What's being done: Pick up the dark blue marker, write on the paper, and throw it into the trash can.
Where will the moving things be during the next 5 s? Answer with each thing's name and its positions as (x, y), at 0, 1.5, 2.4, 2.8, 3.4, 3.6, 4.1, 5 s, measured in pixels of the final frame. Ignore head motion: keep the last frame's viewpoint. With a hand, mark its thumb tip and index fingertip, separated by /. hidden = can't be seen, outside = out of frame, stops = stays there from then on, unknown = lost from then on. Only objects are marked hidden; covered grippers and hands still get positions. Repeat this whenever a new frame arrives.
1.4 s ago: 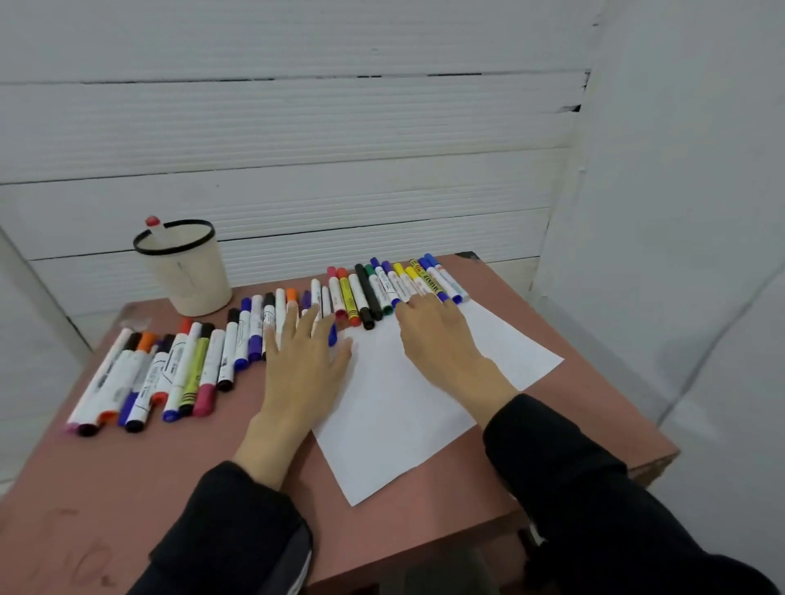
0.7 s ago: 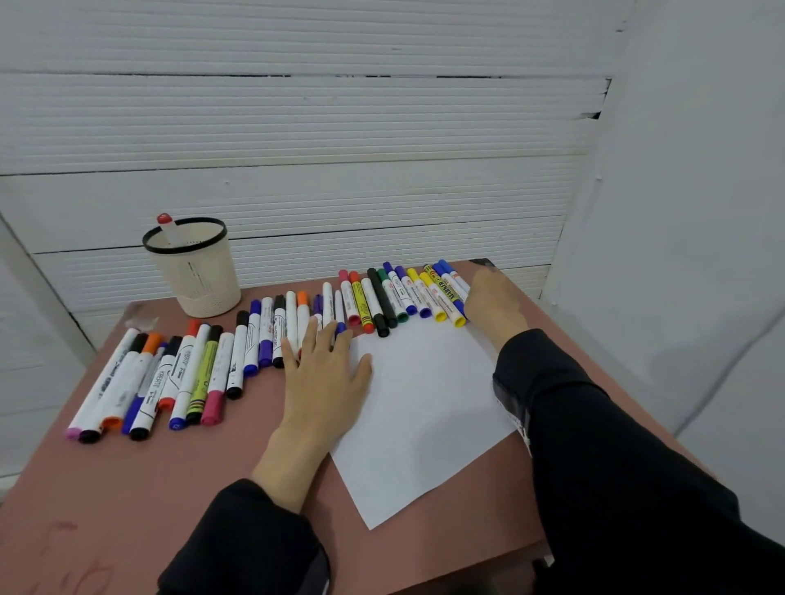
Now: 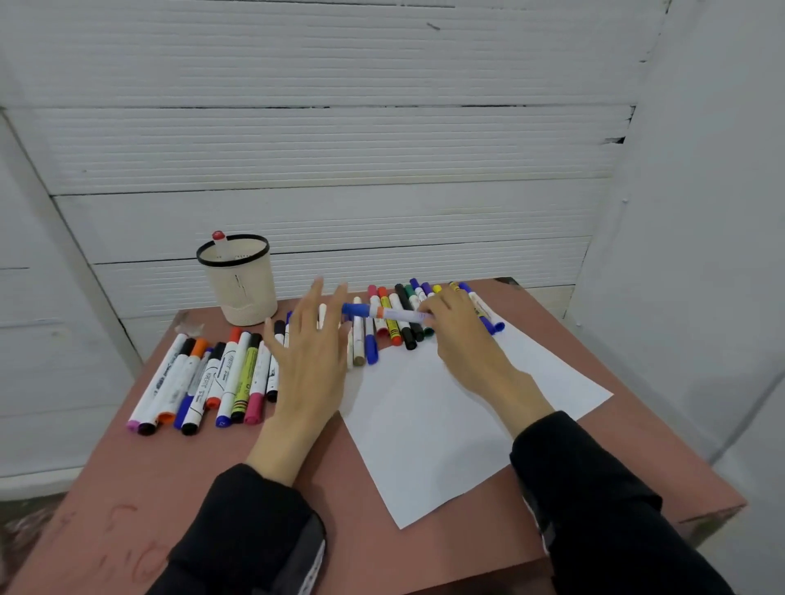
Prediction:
dark blue marker with pale barrel: (388, 314) (375, 347) (395, 317) (389, 330) (381, 341) (379, 346) (381, 345) (386, 344)
slim dark blue marker cap: (356, 309) (343, 347) (275, 310) (279, 314) (280, 316) (280, 317) (284, 318) (288, 319)
left hand: (342, 326)/(341, 290) (328, 338)/(336, 355) (287, 314)/(275, 304) (289, 318)/(281, 309) (290, 318)/(280, 309) (291, 319)/(280, 310) (292, 322)/(279, 310) (297, 324)/(284, 313)
right hand: (445, 332)/(424, 317) (359, 347)/(383, 345) (370, 328)/(365, 327) (365, 337)/(361, 345) (355, 358)/(358, 364) (353, 362)/(361, 369) (353, 361)/(361, 367) (355, 360)/(368, 364)

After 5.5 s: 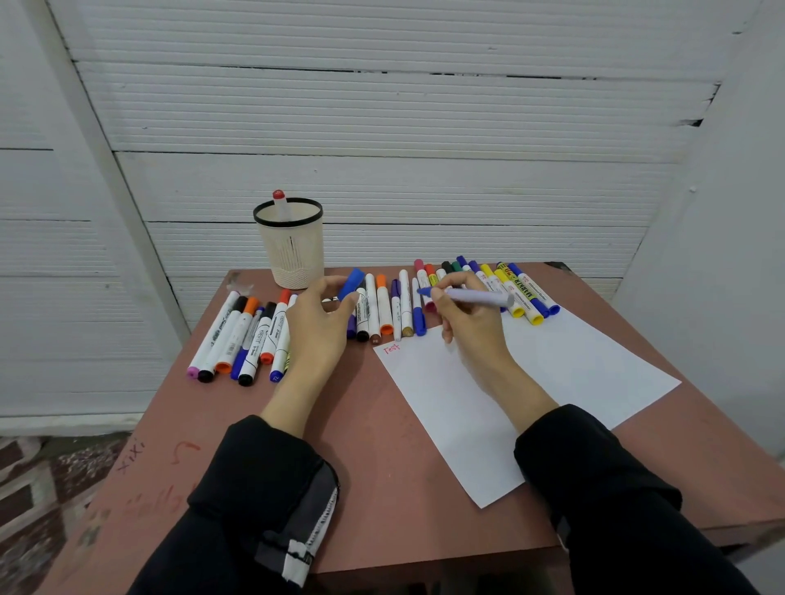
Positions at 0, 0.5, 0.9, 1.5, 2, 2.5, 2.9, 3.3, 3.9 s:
dark blue marker with pale barrel: (467, 296) (458, 276) (448, 276) (429, 298) (424, 308) (430, 310) (429, 294) (601, 267) outside
slim dark blue marker cap: (351, 283) (355, 285) (354, 287) (370, 297) (402, 305) (406, 310) (386, 291) (538, 303) outside
left hand: (351, 288)/(348, 275) (355, 290)/(350, 276) (357, 291)/(353, 278) (366, 304)/(372, 289) (387, 302)/(389, 290) (391, 308)/(396, 297) (366, 286)/(373, 280) (483, 288)/(490, 306) (737, 391)/(720, 395)
right hand: (433, 291)/(437, 290) (461, 268)/(449, 254) (445, 275)/(437, 270) (449, 310)/(426, 288) (413, 311)/(409, 285) (423, 305)/(421, 296) (437, 291)/(441, 287) (606, 225)/(622, 266) outside

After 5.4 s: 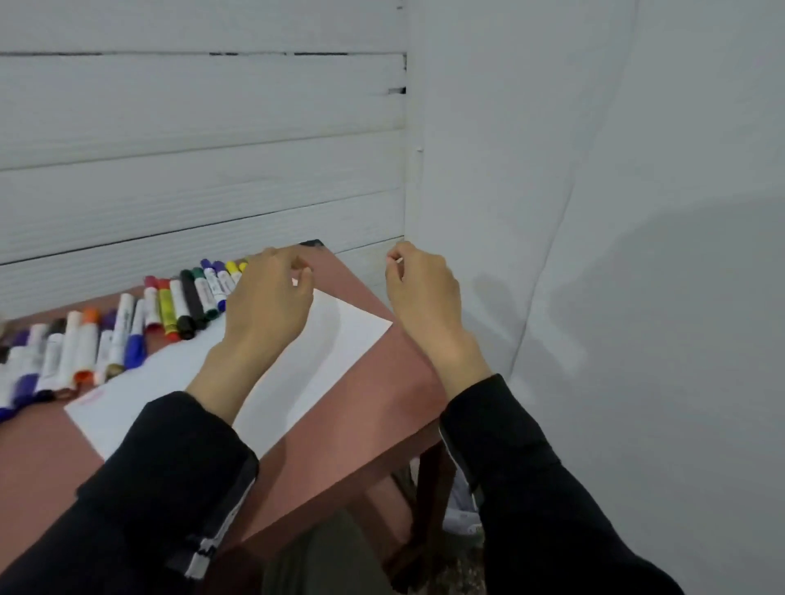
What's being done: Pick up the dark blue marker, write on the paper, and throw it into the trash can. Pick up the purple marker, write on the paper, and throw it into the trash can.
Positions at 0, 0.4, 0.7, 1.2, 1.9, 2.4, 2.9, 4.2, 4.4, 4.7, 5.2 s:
white marker with purple-blue ends: (269, 272) (269, 272) (258, 265) (247, 243) (105, 347) (115, 354) (103, 269) (120, 355) (128, 351) (130, 351) (136, 348)
short purple-blue marker cap: (257, 258) (257, 258) (258, 258) (228, 224) (95, 354) (95, 356) outside outside stops
left hand: (301, 264)/(310, 267) (113, 348)/(118, 341) (128, 354)/(115, 333) (101, 342)/(101, 313) (17, 345)/(45, 369) (10, 342)/(28, 391) outside outside stops
right hand: (400, 255)/(394, 265) (262, 291)/(252, 277) (274, 280)/(273, 267) (264, 266)/(268, 244) (65, 359)/(101, 339) (49, 369)/(129, 360) (80, 303)/(76, 293) (47, 372)/(81, 396) (67, 369)/(94, 391) (75, 372)/(95, 393) (78, 363)/(106, 384)

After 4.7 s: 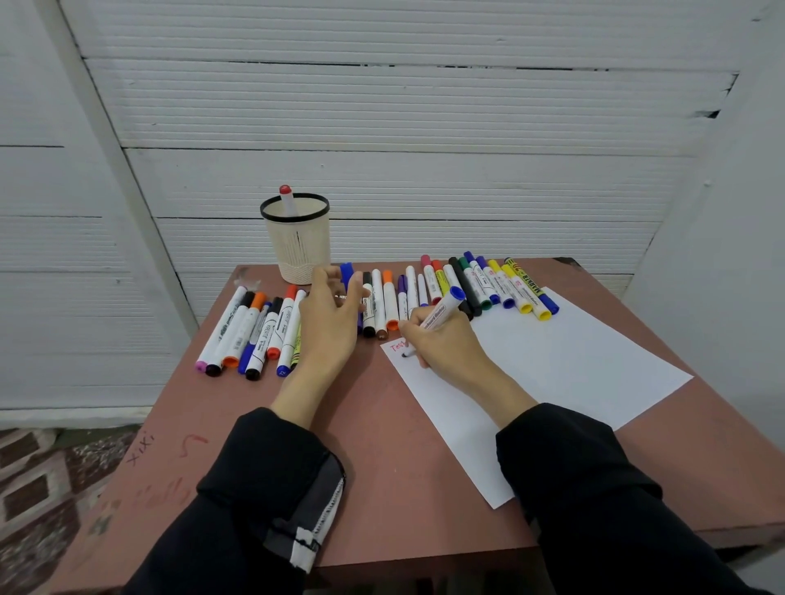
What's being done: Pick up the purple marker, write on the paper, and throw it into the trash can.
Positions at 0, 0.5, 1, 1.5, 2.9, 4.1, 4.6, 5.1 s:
white marker with purple-blue ends: (437, 318) (439, 316) (445, 313) (457, 282) (427, 311) (482, 275) outside outside
short purple-blue marker cap: (346, 272) (346, 273) (346, 273) (368, 282) (406, 302) (439, 298) outside (777, 531)
left hand: (356, 272)/(348, 271) (356, 272)/(347, 270) (357, 271)/(349, 271) (373, 285)/(374, 273) (392, 295)/(392, 287) (417, 285)/(424, 285) (757, 350)/(753, 356) (769, 399)/(732, 406)
right hand: (402, 322)/(413, 344) (406, 315)/(418, 339) (413, 308)/(422, 331) (471, 261)/(439, 273) (410, 313)/(409, 287) (499, 241)/(498, 267) outside outside

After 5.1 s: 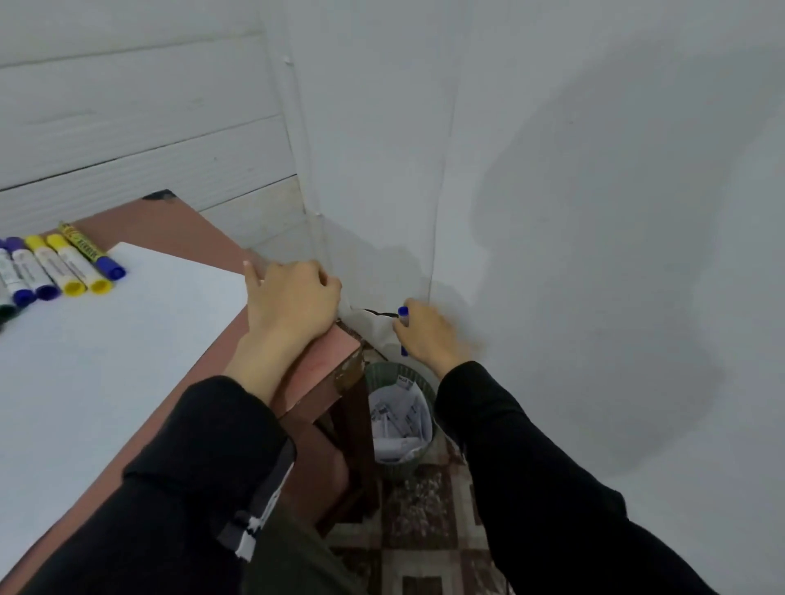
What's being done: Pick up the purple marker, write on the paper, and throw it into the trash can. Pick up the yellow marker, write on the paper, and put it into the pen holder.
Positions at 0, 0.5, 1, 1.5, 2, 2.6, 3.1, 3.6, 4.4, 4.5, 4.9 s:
white marker with purple-blue ends: (404, 329) (409, 412) hidden hidden hidden hidden hidden hidden hidden hidden hidden
yellow marker with blue ends: (92, 252) (92, 252) (92, 252) (92, 252) (92, 252) (81, 253) outside outside outside outside outside
wide blue marker cap: (110, 269) (110, 269) (110, 269) hidden hidden hidden outside outside outside outside outside
left hand: (326, 270)/(318, 287) (322, 277)/(318, 296) (318, 267)/(321, 281) (129, 250)/(148, 236) outside outside outside outside outside outside outside
right hand: (398, 314)/(404, 317) (410, 383)/(407, 381) (408, 324)/(403, 335) (270, 212)/(257, 219) (103, 265)/(82, 246) (108, 255)/(106, 258) outside outside outside outside outside

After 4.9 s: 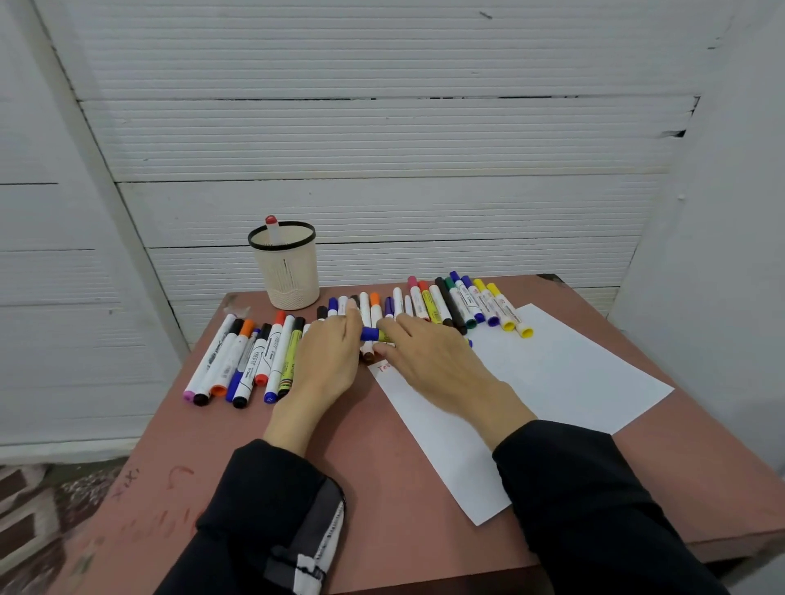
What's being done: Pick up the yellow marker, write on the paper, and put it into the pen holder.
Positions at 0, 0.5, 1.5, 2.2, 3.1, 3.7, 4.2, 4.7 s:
yellow marker with blue ends: (389, 335) (398, 335) (434, 330) (430, 339) (437, 336) stops
wide blue marker cap: (369, 334) (372, 327) (304, 312) (315, 319) stops
left hand: (343, 346)/(341, 309) (355, 291)/(362, 312) (317, 300)/(320, 312) (329, 306)/(329, 321) stops
right hand: (378, 341)/(382, 333) (376, 330)/(375, 317) (385, 325)/(401, 354) (395, 348)/(409, 360) (391, 329)/(402, 352) (399, 333)/(409, 356) (402, 341)/(412, 357) (404, 339)/(420, 354)

